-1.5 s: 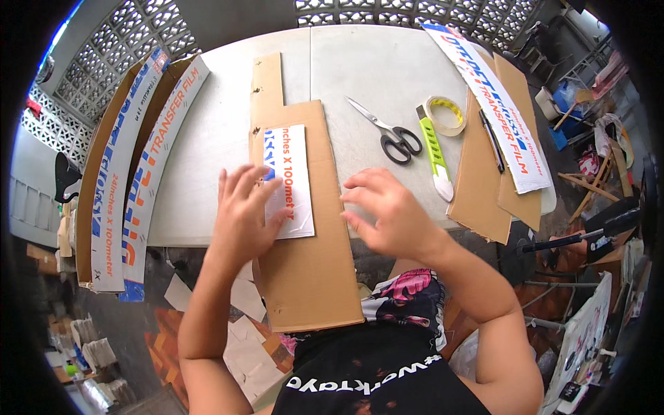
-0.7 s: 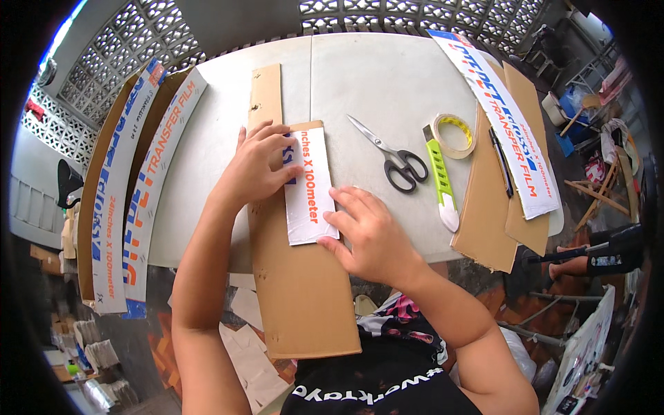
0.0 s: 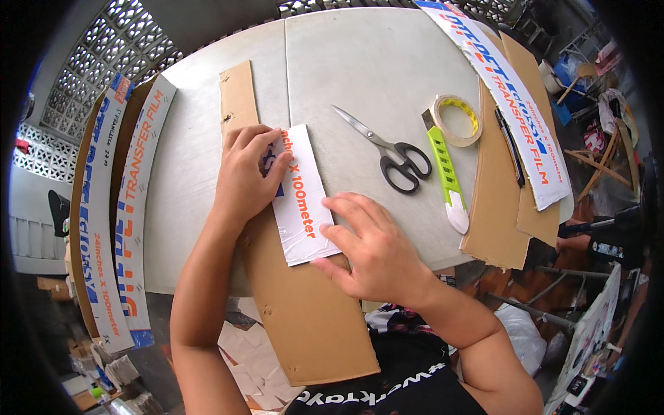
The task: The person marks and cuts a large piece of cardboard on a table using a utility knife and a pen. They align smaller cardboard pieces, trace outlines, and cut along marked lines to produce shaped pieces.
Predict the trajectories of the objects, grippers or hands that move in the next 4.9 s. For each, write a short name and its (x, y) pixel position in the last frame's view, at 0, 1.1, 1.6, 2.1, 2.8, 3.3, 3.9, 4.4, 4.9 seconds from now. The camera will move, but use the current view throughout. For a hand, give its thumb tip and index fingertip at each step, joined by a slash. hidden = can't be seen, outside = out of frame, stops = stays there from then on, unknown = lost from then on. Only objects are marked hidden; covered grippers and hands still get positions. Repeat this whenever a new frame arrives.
small cardboard piece with one white printed side: (303, 195) (300, 197) (307, 196) (294, 165) (313, 212) (300, 194) stops
left hand: (284, 155)/(277, 134) (285, 155)/(274, 133) (295, 152)/(281, 135) (263, 116)/(272, 110) (265, 155)/(263, 141) (281, 158)/(275, 131) (275, 157)/(271, 132) stops
right hand: (323, 256)/(328, 232) (348, 279)/(343, 254) (339, 266)/(338, 246) (329, 199)/(283, 193) (325, 246)/(321, 216) (319, 270)/(317, 232) (335, 280)/(331, 251) (344, 279)/(336, 249) (341, 278)/(334, 251)

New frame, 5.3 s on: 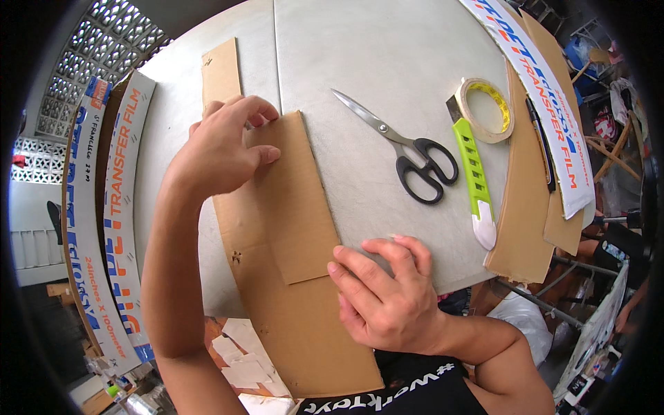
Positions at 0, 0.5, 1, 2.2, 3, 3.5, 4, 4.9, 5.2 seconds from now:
small cardboard piece with one white printed side: (295, 199) (303, 200) (318, 176) hidden hidden (282, 186) (296, 192) (292, 199) (290, 202)
left hand: (267, 150)/(267, 121) (279, 145)/(277, 112) (281, 135)/(279, 111) (289, 85)/(287, 77) (340, 83)/(323, 86) (256, 141)/(257, 136) (268, 135)/(271, 133) (169, 230)/(167, 231) (165, 224)/(165, 227)
right hand: (351, 298)/(338, 271) (349, 278)/(341, 257) (382, 217)/(371, 206) (603, 344)/(612, 340) outside (428, 314)/(424, 307) (308, 223)/(310, 212) (312, 227)/(314, 210) (310, 233)/(318, 218)

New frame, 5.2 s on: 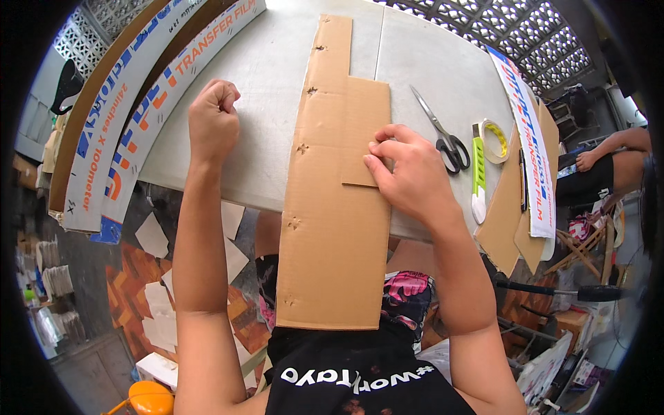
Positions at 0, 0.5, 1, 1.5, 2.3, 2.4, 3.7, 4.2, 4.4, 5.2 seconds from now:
small cardboard piece with one white printed side: (365, 132) (364, 128) (364, 131) (367, 128) (345, 129) (344, 127) (359, 136) (361, 136) stops
left hand: (224, 107)/(227, 106) (233, 242)/(228, 251) (346, 279)/(336, 266) (317, 276)/(308, 261) (311, 100)/(317, 97) (331, 91)/(338, 86) (372, 86)/(371, 78) stops
right hand: (371, 158)/(376, 154) (356, 147)/(373, 133) (361, 163)/(375, 140) (356, 160)/(372, 145) (347, 157)/(364, 139) (345, 157)/(361, 138) (361, 216)/(375, 190) stops

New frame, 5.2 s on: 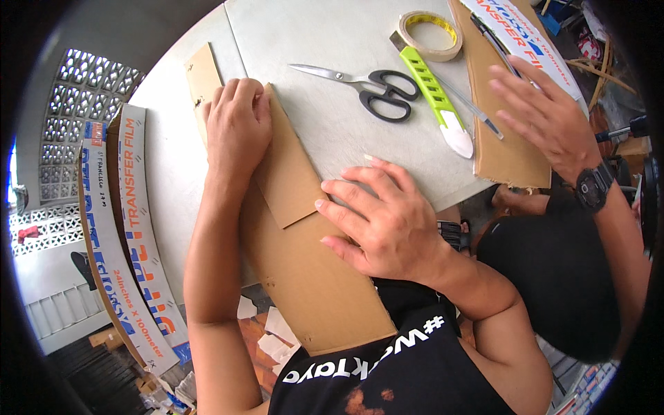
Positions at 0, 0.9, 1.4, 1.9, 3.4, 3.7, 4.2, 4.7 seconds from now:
green and white utility knife: (433, 93) (426, 78) (319, 160) (296, 146) (357, 274) (372, 291) (330, 183) (306, 175)
left hand: (260, 94)/(256, 87) (304, 185)/(266, 117) (293, 177)/(263, 114) (299, 176)/(263, 113) (288, 174)/(263, 110) (289, 173)/(263, 112) (297, 177)/(260, 110) (300, 179)/(261, 110)
right hand: (332, 240)/(327, 206) (441, 118)/(458, 98) (346, 192)/(348, 146) (324, 184)/(325, 141) (384, 324)/(378, 277) (397, 340)/(391, 296) (356, 234)/(352, 181) (334, 220)/(330, 175)

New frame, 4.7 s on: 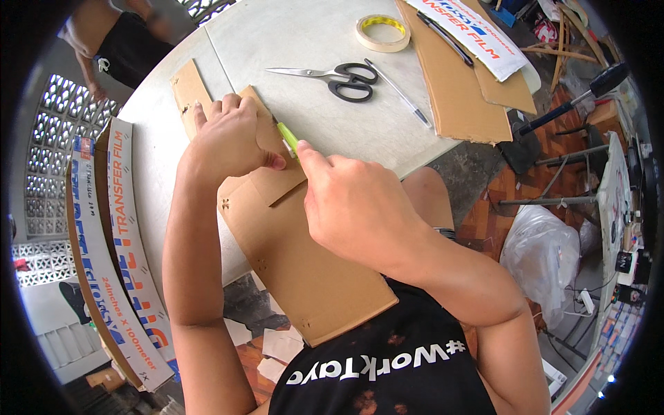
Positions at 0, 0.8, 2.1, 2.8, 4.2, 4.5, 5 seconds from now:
green and white utility knife: (290, 140) (288, 141) (337, 208) (357, 241) (285, 128) (275, 116) (282, 130)
right hand: (318, 189)/(310, 150) (318, 194)/(309, 152) (378, 277)/(361, 226) (394, 306)/(376, 259) (311, 173)/(302, 138) (298, 162)/(294, 133) (310, 179)/(306, 156)

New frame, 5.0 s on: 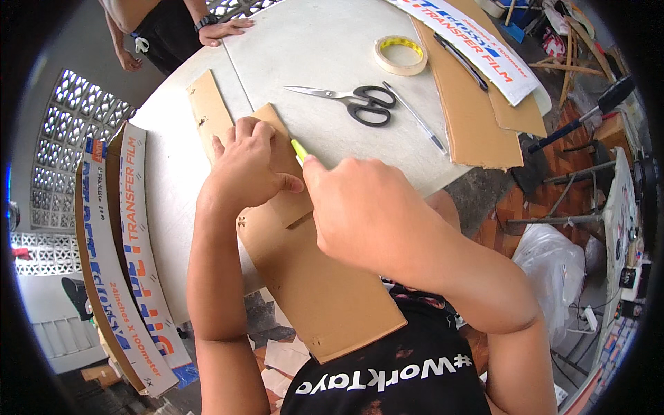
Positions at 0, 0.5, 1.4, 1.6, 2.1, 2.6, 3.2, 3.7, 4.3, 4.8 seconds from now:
small cardboard piece with one white printed side: (284, 166) (284, 166) (279, 165) (290, 162) (273, 147) (282, 150) (265, 152) (291, 169) (298, 154) (298, 147)
green and white utility knife: (301, 153) (356, 238) (337, 120) (344, 124) stops
clear ballpoint pen: (415, 117) (415, 117) (415, 117) (412, 113) (405, 102) (343, 33) (286, 93) (253, 72) stops
left hand: (295, 188)/(262, 132) (292, 185)/(262, 132) (291, 187)/(261, 131) (297, 187)/(268, 120) (318, 160)/(304, 141) (320, 165)/(313, 132) (308, 180)/(294, 158) (299, 175)/(289, 168) (316, 155)/(305, 133) (321, 151)/(311, 127)
right hand: (328, 203)/(324, 179) (395, 305)/(383, 256) (355, 145)/(352, 124) (378, 99)/(377, 92) (415, 111)/(416, 103) (329, 24)/(315, 17) (249, 92)/(257, 92) (249, 122)/(259, 107) (252, 120)/(268, 86) (252, 121)/(268, 77)

